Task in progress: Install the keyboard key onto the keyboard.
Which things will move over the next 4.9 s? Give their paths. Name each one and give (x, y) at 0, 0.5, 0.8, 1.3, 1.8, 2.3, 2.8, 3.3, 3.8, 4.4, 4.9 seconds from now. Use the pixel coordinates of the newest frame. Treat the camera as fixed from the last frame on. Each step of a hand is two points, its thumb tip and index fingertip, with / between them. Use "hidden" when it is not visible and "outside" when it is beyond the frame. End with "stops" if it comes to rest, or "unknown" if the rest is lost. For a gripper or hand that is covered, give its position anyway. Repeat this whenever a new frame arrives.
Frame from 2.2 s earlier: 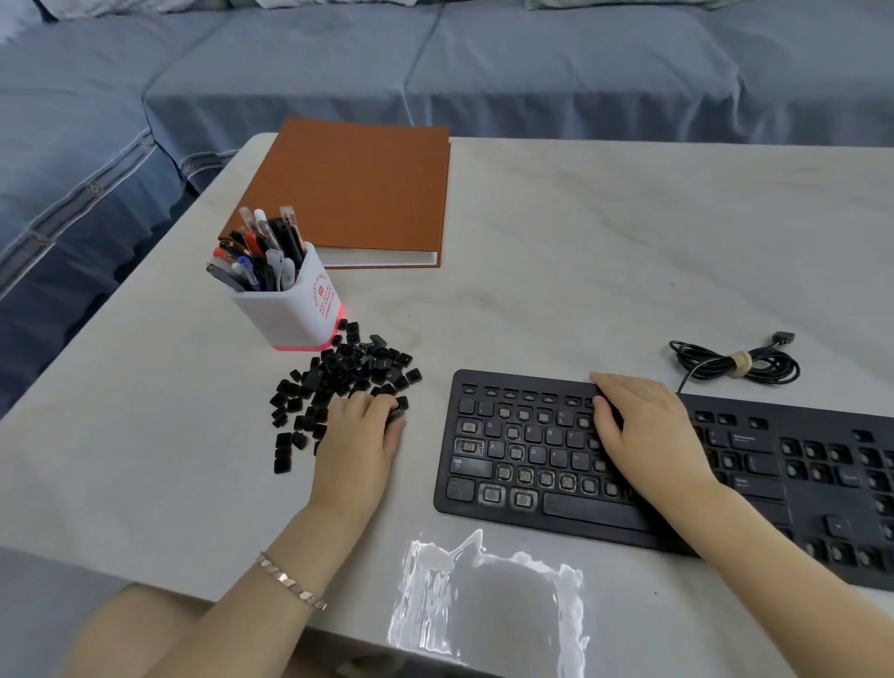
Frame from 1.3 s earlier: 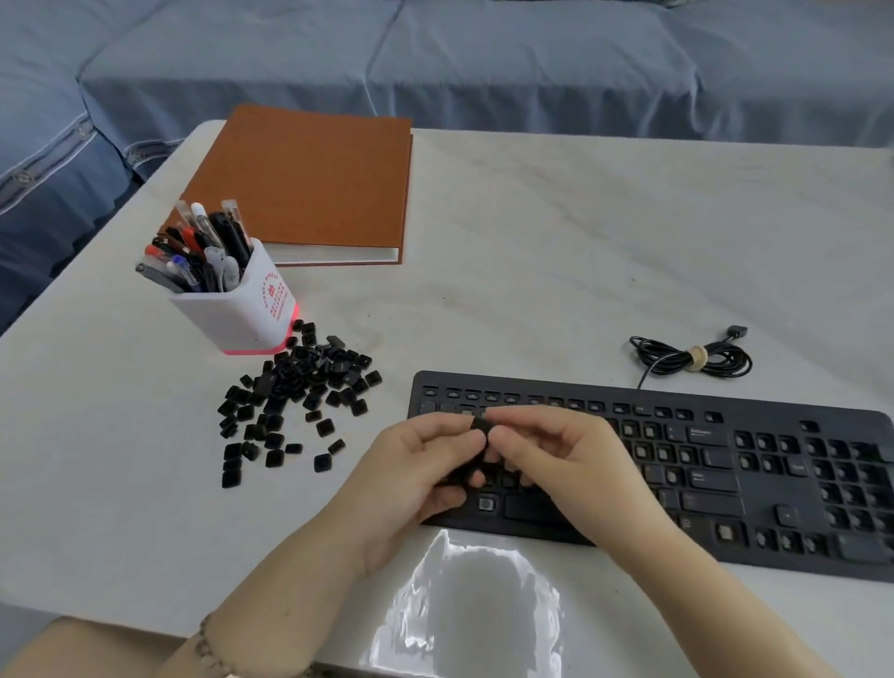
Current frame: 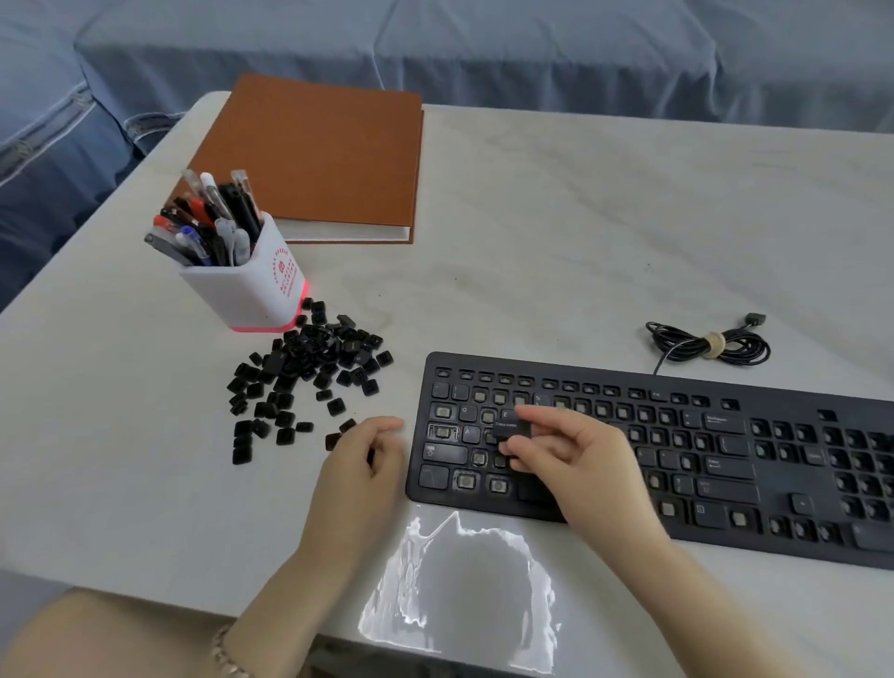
black Caps Lock keycap: (511, 428) (441, 429) (440, 432) (442, 431) (442, 431) hidden hidden hidden (442, 432) stops
black Tab keycap: hidden hidden hidden hidden hidden (429, 417) (510, 446) (514, 446) (461, 411) (439, 409) (437, 409)
left hand: (394, 434)/(409, 420) (408, 432)/(432, 440) (409, 434)/(429, 439) (438, 418)/(432, 434) (428, 416)/(426, 431) (445, 431)/(426, 399) (507, 459)/(513, 423) (504, 459)/(517, 425) (420, 427)/(417, 390) (421, 439)/(420, 396) (431, 440)/(444, 401)
right hand: (505, 441)/(508, 410) (436, 432)/(439, 408) (435, 433)/(438, 410) (441, 419)/(438, 413) (451, 415)/(440, 404) (499, 442)/(484, 428) (515, 451)/(512, 433) (508, 468)/(515, 431) (455, 415)/(459, 399) (439, 404)/(440, 388) (441, 406)/(436, 390)

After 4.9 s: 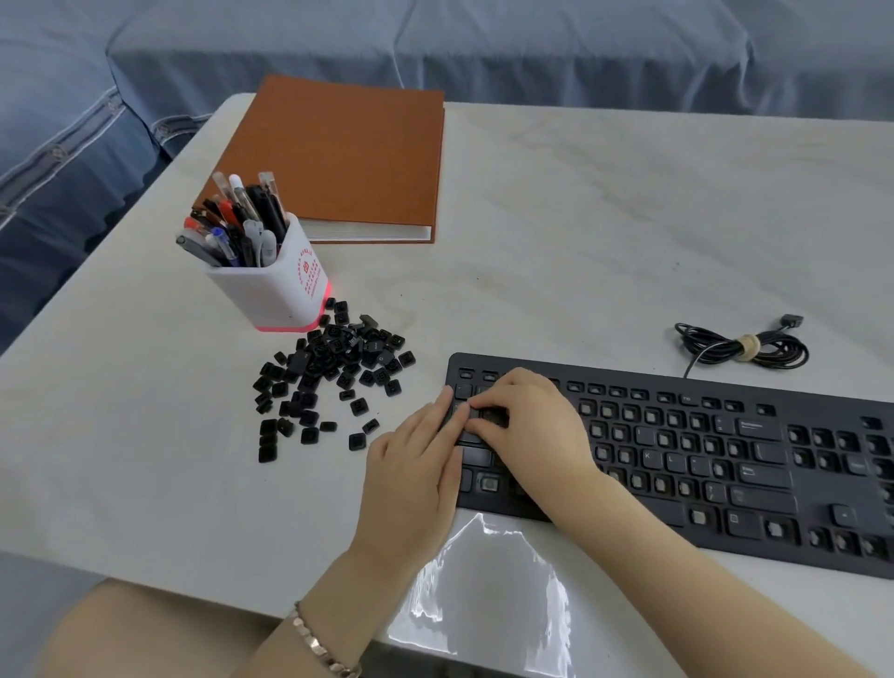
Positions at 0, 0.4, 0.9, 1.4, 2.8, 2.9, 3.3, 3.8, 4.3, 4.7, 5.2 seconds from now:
small black keycap: hidden (371, 426) (371, 426) (386, 425) (596, 438) (621, 445) (653, 435) (658, 434) (655, 435) (661, 410) (650, 396)
black arrow keycap: hidden (357, 441) (357, 441) hidden hidden hidden (520, 446) (522, 446) (514, 458) (507, 456) (516, 445)
left hand: (455, 441)/(468, 402) (470, 431)/(469, 413) (379, 427)/(364, 404) (386, 414)/(381, 414) (535, 430)/(545, 436) (527, 443)/(537, 431) (535, 452)/(542, 430) (537, 459)/(539, 426) (528, 472)/(533, 440) (520, 470)/(522, 438) (529, 454)/(538, 430)
right hand: (466, 407)/(460, 390) (551, 395)/(547, 370) (555, 397)/(549, 370) (554, 398)/(546, 371) (576, 448)/(587, 428) (607, 449)/(603, 434) (660, 442)/(651, 430) (654, 434)/(655, 423) (643, 442)/(653, 427) (670, 397)/(655, 401) (659, 393)/(633, 385)

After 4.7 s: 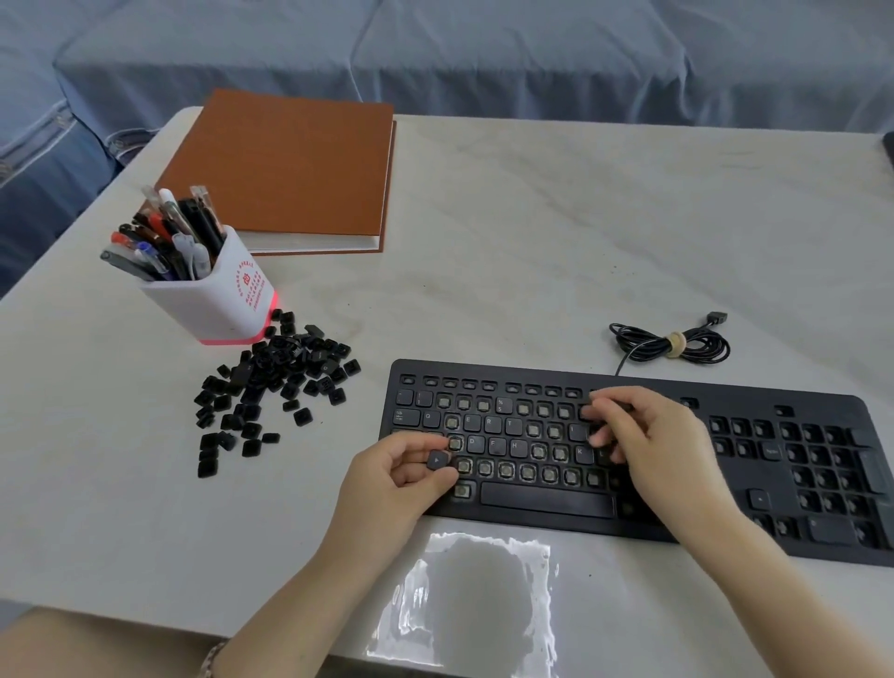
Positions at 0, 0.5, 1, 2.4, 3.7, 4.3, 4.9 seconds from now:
small black keycap: (588, 407) (580, 394) (593, 383) hidden hidden (575, 393) (575, 393)
black arrow keycap: (439, 459) (448, 447) (493, 443) (487, 452) (481, 457) (540, 444) (807, 523)
left hand: (454, 472)/(454, 440) (463, 456)/(469, 431) (510, 448)/(510, 425) (504, 458)/(505, 436) (497, 466)/(498, 443) (551, 461)/(562, 432) (646, 482)/(647, 426)
right hand: (596, 394)/(582, 398) (587, 390)/(564, 384) (583, 389)/(581, 380) (576, 391)/(574, 378) (576, 402)/(583, 388) (569, 439)/(574, 420) (776, 536)/(786, 502)

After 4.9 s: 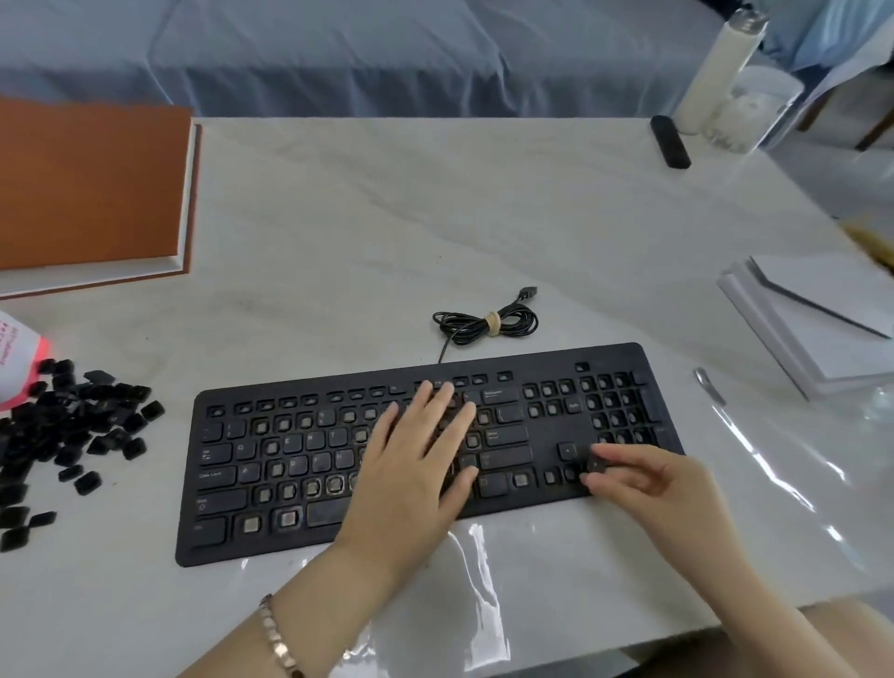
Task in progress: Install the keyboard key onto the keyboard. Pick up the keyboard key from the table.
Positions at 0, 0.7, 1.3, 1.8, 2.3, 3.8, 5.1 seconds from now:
black arrow keycap: (596, 464) (599, 466) hidden hidden hidden hidden (573, 474)
square black keycap: hidden hidden hidden hidden hidden (176, 464) (391, 477)
left hand: (468, 461)/(468, 406) (464, 460)/(449, 410) (463, 460)/(449, 412) (463, 462)/(450, 414) (168, 488)/(160, 441) (83, 495)/(86, 493) (260, 501)/(281, 470)
right hand: (578, 482)/(580, 450) (587, 480)/(581, 463) (577, 502)/(588, 455) (584, 498)/(585, 464) (288, 477)/(290, 471) (180, 469)/(154, 448) (391, 492)/(374, 477)

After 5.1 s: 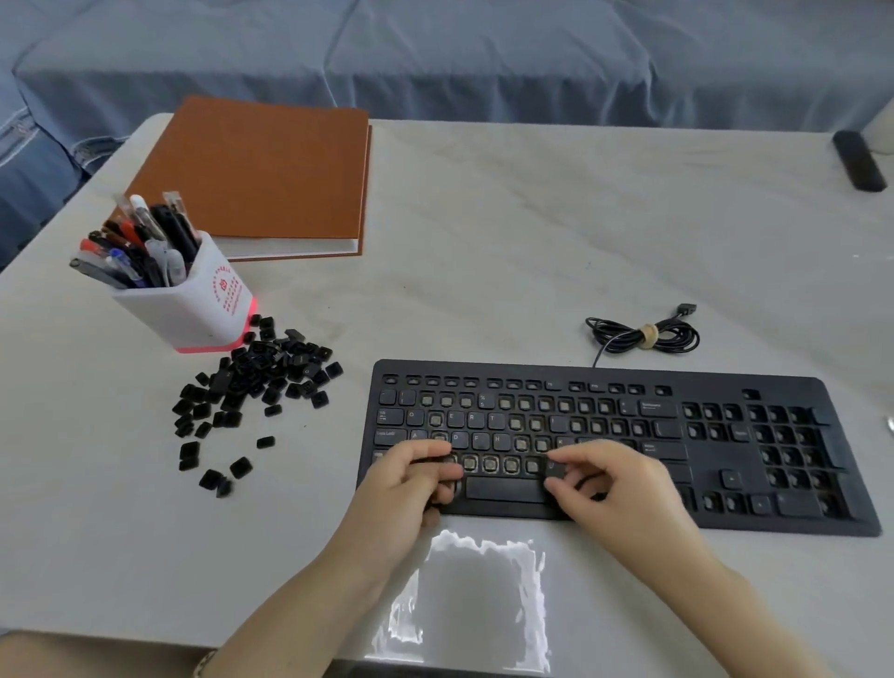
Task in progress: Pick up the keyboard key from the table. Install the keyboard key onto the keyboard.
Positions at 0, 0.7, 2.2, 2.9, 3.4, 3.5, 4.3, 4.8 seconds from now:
square black keycap: (555, 468) (543, 418) stops
square black keycap: hidden hidden (412, 448) (467, 449) (508, 483) (512, 482) (548, 467) (632, 466)
left hand: (433, 466)/(454, 442) (410, 436)/(441, 465) (410, 426)/(443, 444) (466, 451)/(491, 427) (505, 478)/(517, 480) (493, 456)/(513, 457) (487, 467)/(474, 445) (471, 456)/(481, 458)
right hand: (547, 482)/(544, 465) (533, 419)/(527, 403) (542, 438)/(540, 421) (497, 463)/(484, 453) (503, 495)/(490, 462) (503, 496)/(499, 454) (537, 495)/(539, 464) (620, 482)/(623, 457)

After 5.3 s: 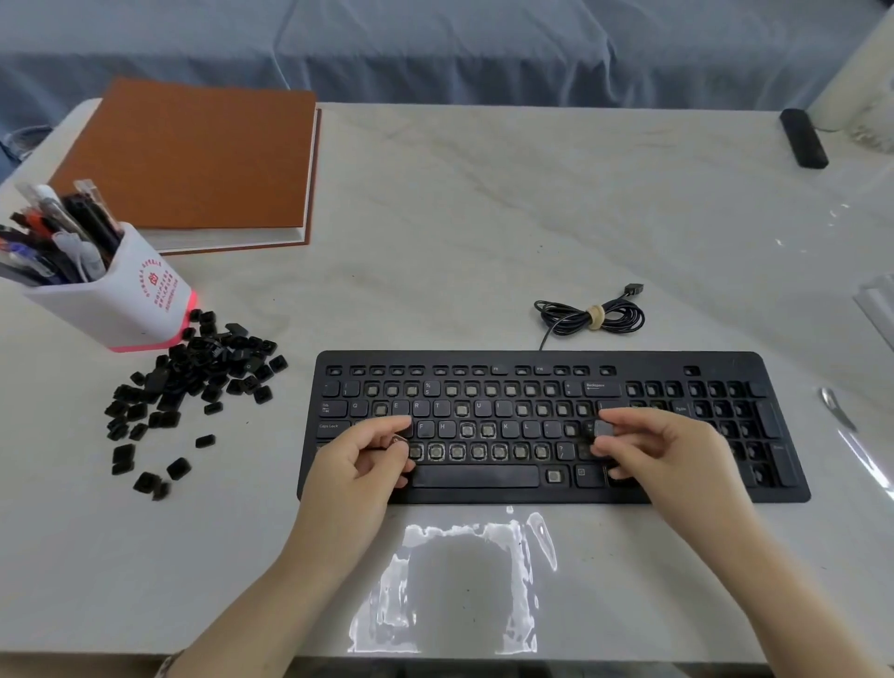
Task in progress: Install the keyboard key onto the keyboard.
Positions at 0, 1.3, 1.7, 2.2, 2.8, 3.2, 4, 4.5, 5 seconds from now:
square black keycap: (603, 428) (573, 430) hidden hidden hidden hidden hidden hidden hidden
square black keycap: hidden (423, 452) (431, 448) (453, 441) (480, 429) (490, 373) (456, 385) hidden hidden
left hand: (402, 441)/(420, 418) (435, 458)/(437, 433) (442, 457)/(441, 431) (463, 460)/(458, 431) (417, 438)/(422, 413) (387, 433)/(379, 394) (385, 434)/(377, 393) (385, 434)/(376, 392) (359, 417)/(366, 388)
right hand: (591, 441)/(592, 417) (565, 435)/(558, 415) (577, 435)/(570, 420) (533, 427)/(527, 418) (472, 437)/(472, 428) (481, 360)/(485, 340) (448, 389)/(450, 377) (457, 388)/(459, 377) (453, 400)/(456, 382)

